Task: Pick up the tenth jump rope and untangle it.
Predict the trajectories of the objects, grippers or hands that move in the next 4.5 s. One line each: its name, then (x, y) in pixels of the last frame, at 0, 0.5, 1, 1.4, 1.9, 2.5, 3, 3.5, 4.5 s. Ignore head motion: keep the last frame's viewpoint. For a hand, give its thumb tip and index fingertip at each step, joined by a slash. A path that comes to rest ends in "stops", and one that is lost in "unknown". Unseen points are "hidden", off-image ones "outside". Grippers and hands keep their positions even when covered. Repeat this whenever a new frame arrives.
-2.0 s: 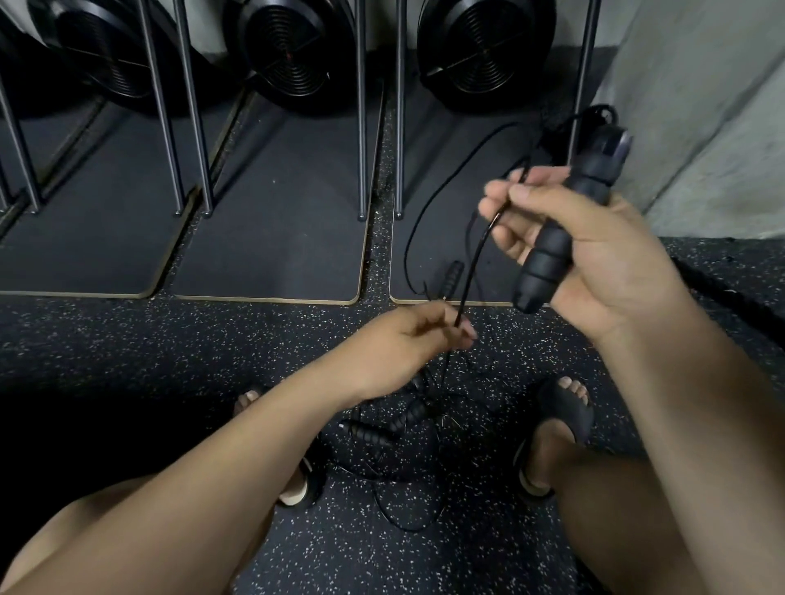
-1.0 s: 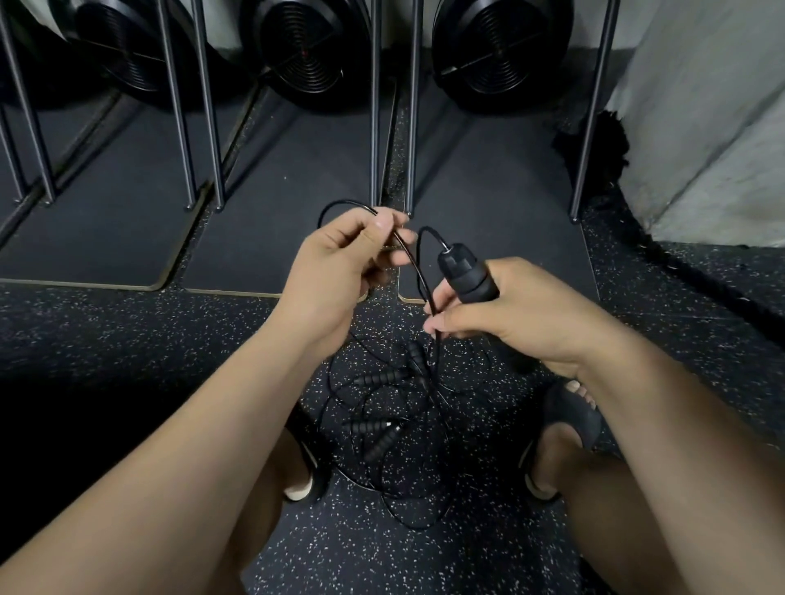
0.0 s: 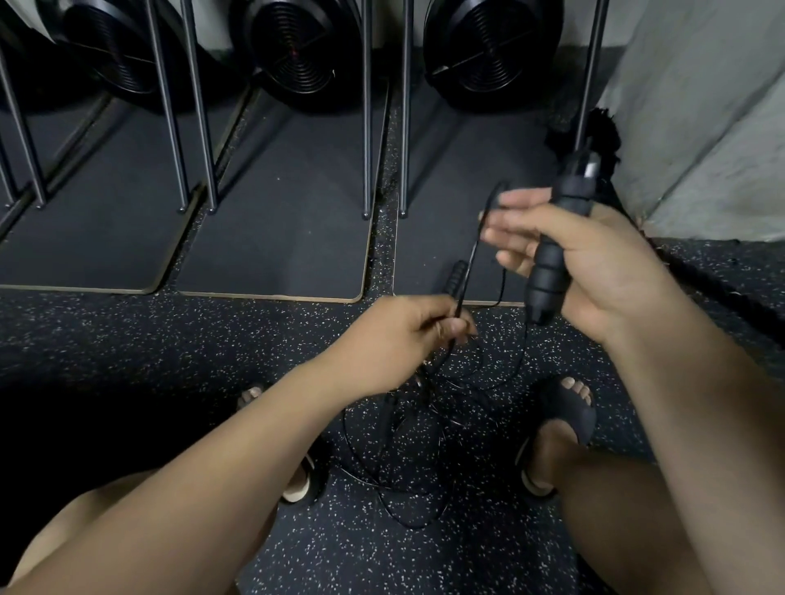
black jump rope with foam handles: (558, 239) (458, 280) (509, 253) (568, 236) (496, 276) (443, 302) (493, 298) (455, 291) (441, 269)
left hand: (458, 321)/(466, 333) (397, 236)/(411, 252) (421, 253)/(442, 294) (488, 361)/(493, 375) (439, 275)/(446, 288) (373, 217)/(390, 239) (463, 292)/(467, 293) (427, 228)/(427, 252) (410, 222)/(417, 241)
right hand: (507, 219)/(503, 206) (434, 323)/(420, 310) (455, 260)/(443, 241) (526, 194)/(525, 181) (458, 294)/(441, 271) (414, 312)/(413, 297) (475, 237)/(483, 218) (478, 242)/(464, 259) (414, 282)/(433, 211)

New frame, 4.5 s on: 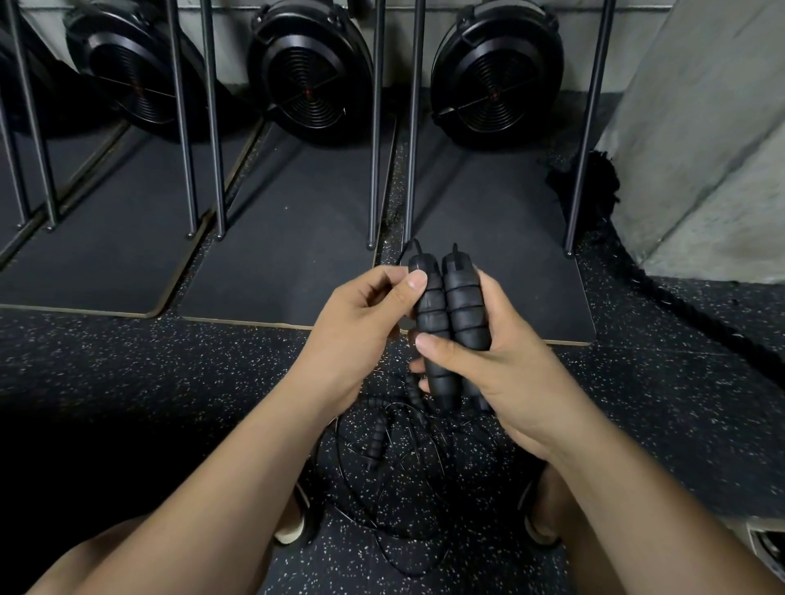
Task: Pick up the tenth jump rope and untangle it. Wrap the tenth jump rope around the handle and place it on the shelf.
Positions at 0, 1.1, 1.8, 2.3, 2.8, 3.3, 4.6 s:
black jump rope with foam handles: (450, 325) (483, 282) (452, 410) (502, 279) (468, 404) (507, 267) (492, 309)
left hand: (420, 278)/(427, 295) (442, 307)/(464, 369) (474, 354)/(434, 362) (444, 296)/(454, 336) (463, 339)/(431, 349) (439, 297)/(441, 335) (458, 361)/(439, 379)
right hand: (424, 338)/(443, 267) (451, 349)/(456, 264) (502, 456)/(478, 442) (483, 336)/(476, 292) (510, 455)/(477, 405) (487, 322)/(485, 273) (485, 360)/(506, 320)

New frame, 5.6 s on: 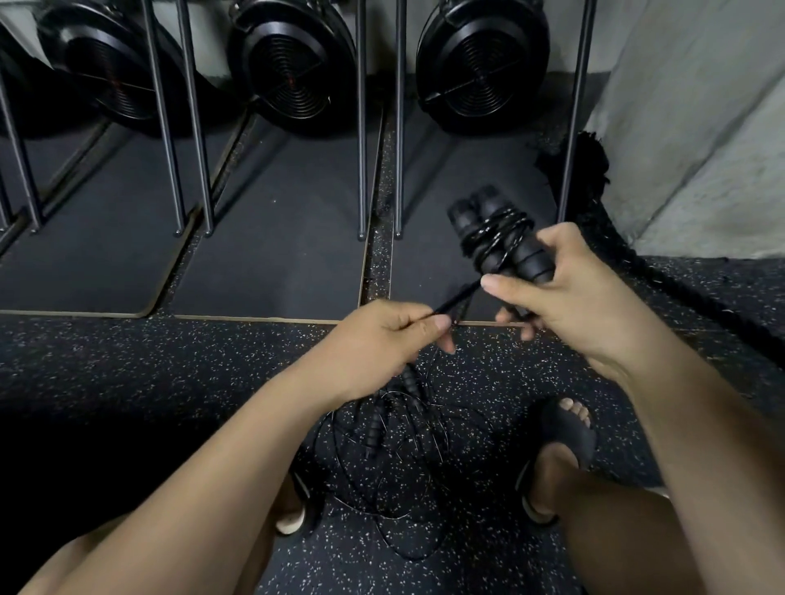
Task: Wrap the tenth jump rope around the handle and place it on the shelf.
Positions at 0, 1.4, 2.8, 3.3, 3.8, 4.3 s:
black jump rope with foam handles: (500, 243) (438, 375) (459, 272) (491, 243) (457, 266) (488, 274)
left hand: (447, 316)/(451, 347) (435, 347)/(424, 348) (434, 339)/(448, 344) (446, 324)/(454, 332) (414, 315)/(433, 307) (444, 276)/(429, 273)
right hand: (486, 283)/(519, 250) (469, 391)/(460, 363) (451, 329)/(485, 272) (465, 292)/(485, 251) (443, 311)/(461, 267) (452, 325)/(462, 282)

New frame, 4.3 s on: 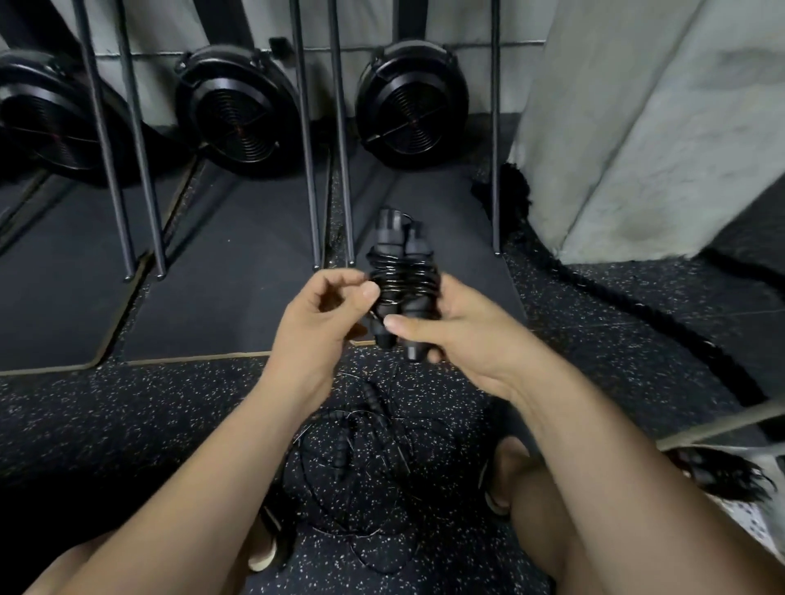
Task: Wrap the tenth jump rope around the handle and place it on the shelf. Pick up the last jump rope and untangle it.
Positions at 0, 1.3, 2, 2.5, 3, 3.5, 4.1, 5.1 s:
black jump rope with foam handles: (402, 280) outside outside hidden hidden hidden hidden hidden
black jump rope with foam handles: (421, 324) (421, 324) (421, 324) (421, 324) (418, 322) (437, 334) (414, 310) (390, 332)
left hand: (373, 286)/(364, 286) (745, 530)/(756, 523) (563, 416)/(571, 419) (446, 359)/(435, 352) (420, 341)/(400, 341) (424, 334)/(428, 347) (386, 298)/(387, 325) (331, 278)/(352, 297)
right hand: (386, 327)/(394, 292) (741, 538)/(735, 560) (708, 497)/(709, 513) (478, 352)/(486, 353) (431, 336)/(447, 327) (438, 358)/(438, 301) (405, 328)/(419, 324) (371, 359)/(361, 351)

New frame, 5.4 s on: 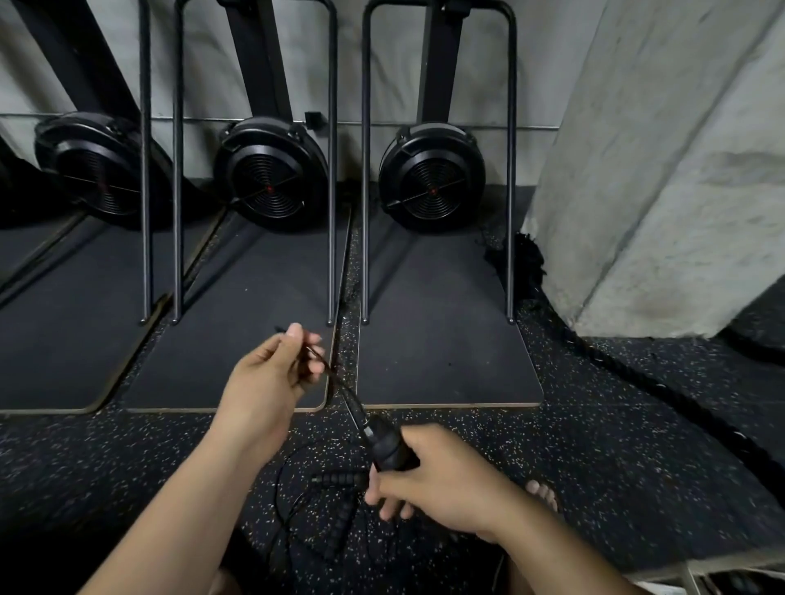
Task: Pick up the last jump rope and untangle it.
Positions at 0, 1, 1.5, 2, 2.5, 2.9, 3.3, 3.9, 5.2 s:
black jump rope with foam handles: (386, 444) (450, 420) (416, 431) (500, 368) (409, 438) (452, 403) (502, 361) (412, 446) (431, 442)
left hand: (298, 329)/(318, 343) (398, 394)/(418, 413) (331, 354)/(352, 376) (434, 498)/(426, 514) (356, 368)/(371, 379) (349, 373)/(352, 391) (420, 487)/(429, 496) (364, 374)/(380, 390) (378, 400)/(391, 410)
right hand: (378, 481)/(380, 482) (428, 438)/(413, 424) (393, 479)/(391, 457) (474, 344)/(486, 333) (396, 479)/(385, 462) (414, 420)/(413, 413) (470, 338)/(478, 333) (391, 481)/(379, 461) (409, 475)/(392, 447)

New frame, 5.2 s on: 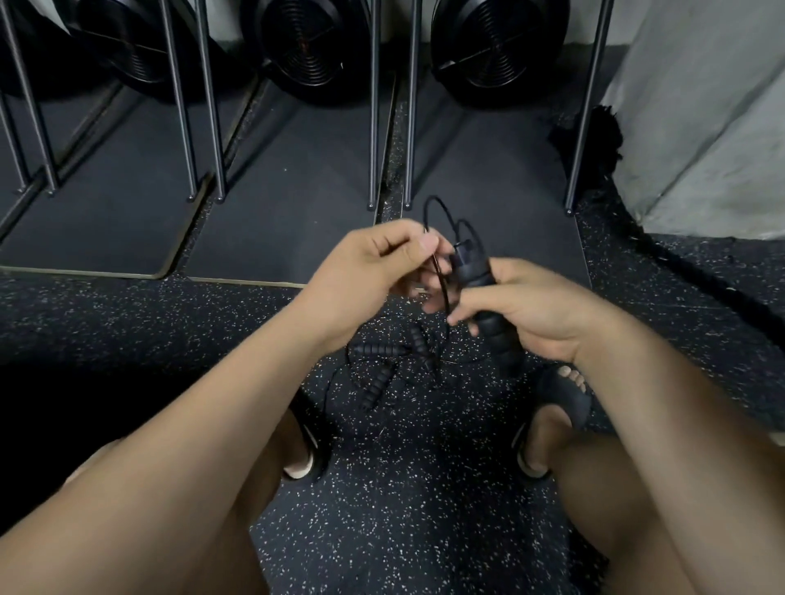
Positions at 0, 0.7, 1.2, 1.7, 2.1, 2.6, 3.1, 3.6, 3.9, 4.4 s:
black jump rope with foam handles: (478, 294) (508, 254) (520, 271) (446, 281) (508, 244) (585, 210) (475, 260) (556, 220) (510, 274) (448, 294)
left hand: (427, 244)/(439, 257) (436, 319)/(461, 325) (438, 282)/(444, 294) (376, 193)/(395, 209) (442, 285)/(446, 297) (451, 342)/(454, 355) (450, 301)/(458, 314) (433, 351)/(434, 352) (444, 312)/(444, 322) (378, 201)/(391, 217)
right hand: (454, 321)/(437, 297) (467, 237)/(467, 225) (476, 265)/(470, 244) (421, 317)/(426, 306) (459, 233)/(477, 214) (551, 165)/(577, 159) (439, 282)/(450, 280) (518, 178)/(536, 176) (469, 244)/(466, 236) (422, 317)/(422, 316)

